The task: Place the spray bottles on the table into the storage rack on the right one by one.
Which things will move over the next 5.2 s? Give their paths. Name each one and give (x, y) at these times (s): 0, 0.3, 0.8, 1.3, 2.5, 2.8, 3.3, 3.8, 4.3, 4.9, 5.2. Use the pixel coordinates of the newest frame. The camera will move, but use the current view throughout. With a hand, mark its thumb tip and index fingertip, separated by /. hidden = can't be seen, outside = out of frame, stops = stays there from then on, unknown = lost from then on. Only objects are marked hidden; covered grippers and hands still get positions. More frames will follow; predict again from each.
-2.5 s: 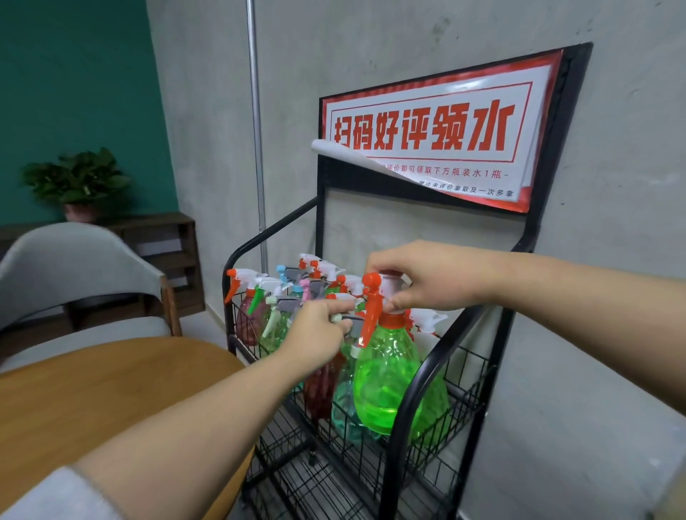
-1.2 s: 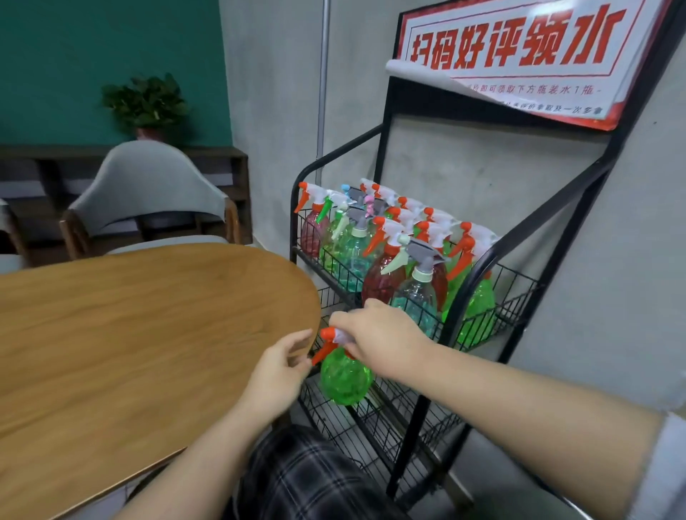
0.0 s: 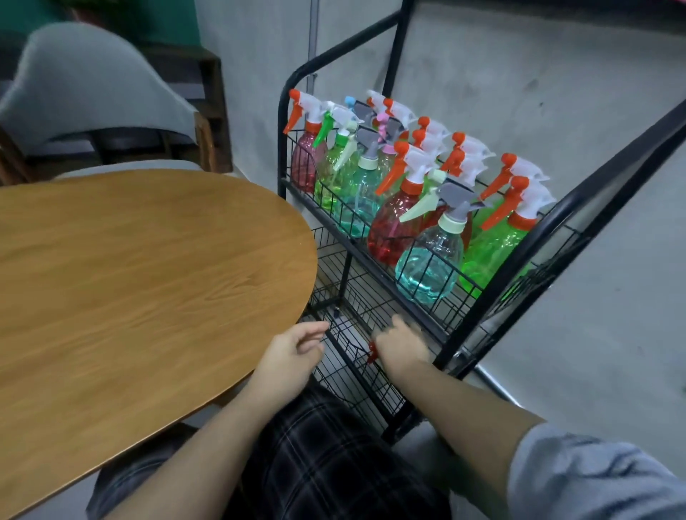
green spray bottle with orange trigger: (375, 353) (388, 365) (390, 371) (392, 378) (390, 381) (392, 378) (398, 377) stops
left hand: (324, 345)/(333, 321) (331, 341)/(338, 322) (339, 340)/(348, 321) (345, 342)/(355, 323) (410, 347)/(411, 360) (408, 351)/(401, 365) (403, 268)/(408, 277) (424, 159)/(397, 115) (410, 156)/(414, 144) (409, 162)/(417, 151) (399, 136)/(398, 122)

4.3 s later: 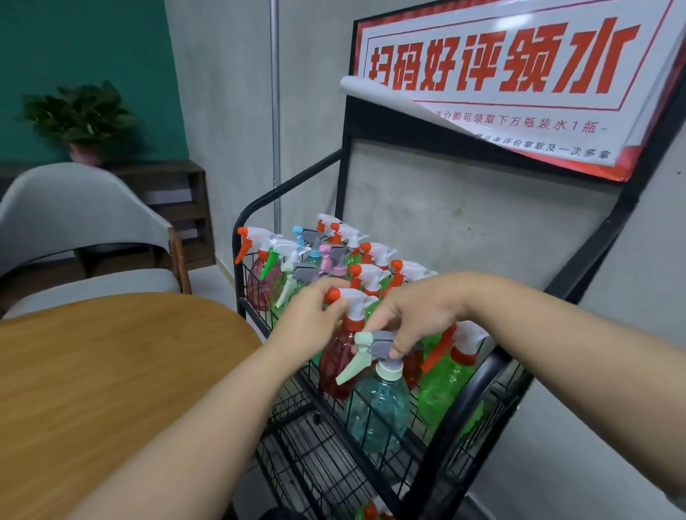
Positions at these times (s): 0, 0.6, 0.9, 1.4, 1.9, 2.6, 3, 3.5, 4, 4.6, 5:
left hand: (344, 296)/(349, 281) (345, 301)/(353, 287) (328, 283)/(329, 265) (284, 252)/(271, 230) (283, 250)/(283, 244) (248, 233)/(248, 234) (258, 233)/(234, 211) (304, 231)/(306, 231) (300, 231)/(302, 226) (299, 231)/(303, 226) (325, 221)/(324, 213)
right hand: (390, 358)/(376, 361) (396, 362)/(359, 365) (375, 314)/(334, 302) (304, 275)/(290, 260) (301, 276)/(304, 279) (330, 241)/(322, 233) (332, 245)/(323, 232) (346, 254)/(326, 255) (327, 252)/(328, 253) (320, 251)/(329, 259) (335, 240)/(332, 230)

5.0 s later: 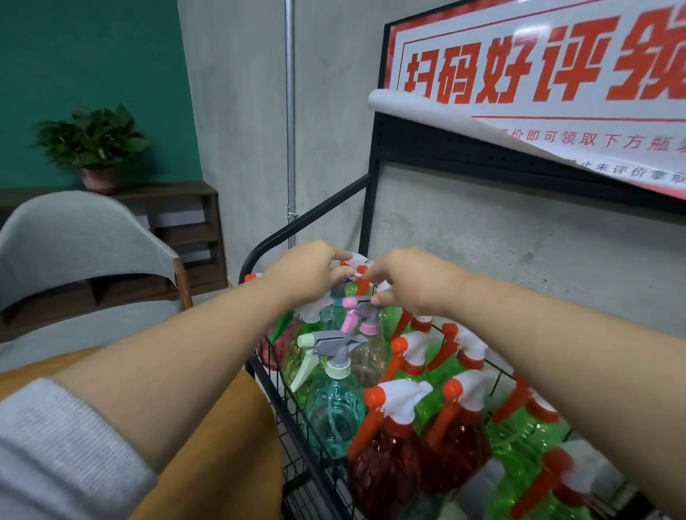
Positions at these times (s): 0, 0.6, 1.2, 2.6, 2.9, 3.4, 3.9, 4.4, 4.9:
green spray bottle with orange trigger: hidden hidden hidden (489, 385) (484, 384) (472, 383) (467, 378) stops
left hand: (353, 268)/(351, 255) (407, 344)/(385, 350) (421, 346)/(402, 344) (448, 338)/(466, 303) (452, 338)/(481, 324) (460, 350)/(488, 327) (416, 302)/(432, 288) (379, 265)/(380, 247) (372, 268)/(367, 264)
right hand: (369, 298)/(363, 281) (481, 402)/(446, 378) (473, 395)/(442, 372) (554, 377)/(529, 355) (537, 389)/(505, 371) (550, 403)/(520, 393) (562, 358)/(505, 349) (462, 303)/(442, 287) (413, 306)/(400, 293)

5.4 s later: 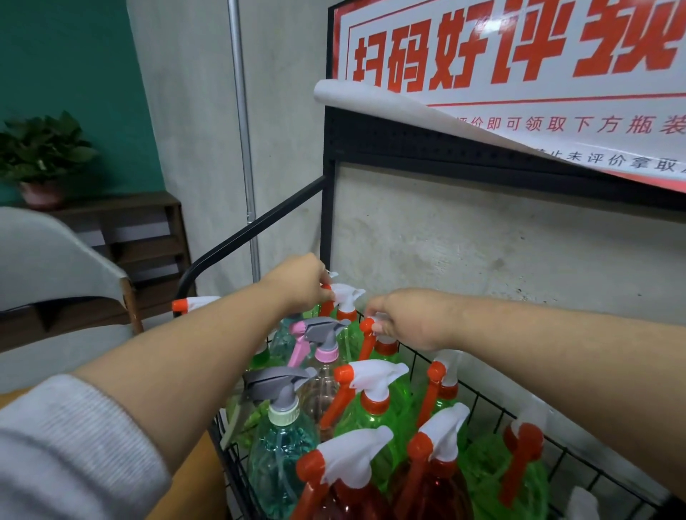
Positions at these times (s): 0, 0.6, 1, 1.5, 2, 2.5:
left hand: (334, 292)/(328, 290) (288, 257)/(306, 245) (300, 273)/(310, 262) (302, 275)/(308, 263) (351, 276)/(345, 274) (344, 293)/(344, 292)
right hand: (371, 326)/(365, 315) (403, 309)/(365, 286) (381, 321)/(352, 290) (377, 327)/(356, 293) (378, 334)/(361, 312) (379, 334)/(360, 316)

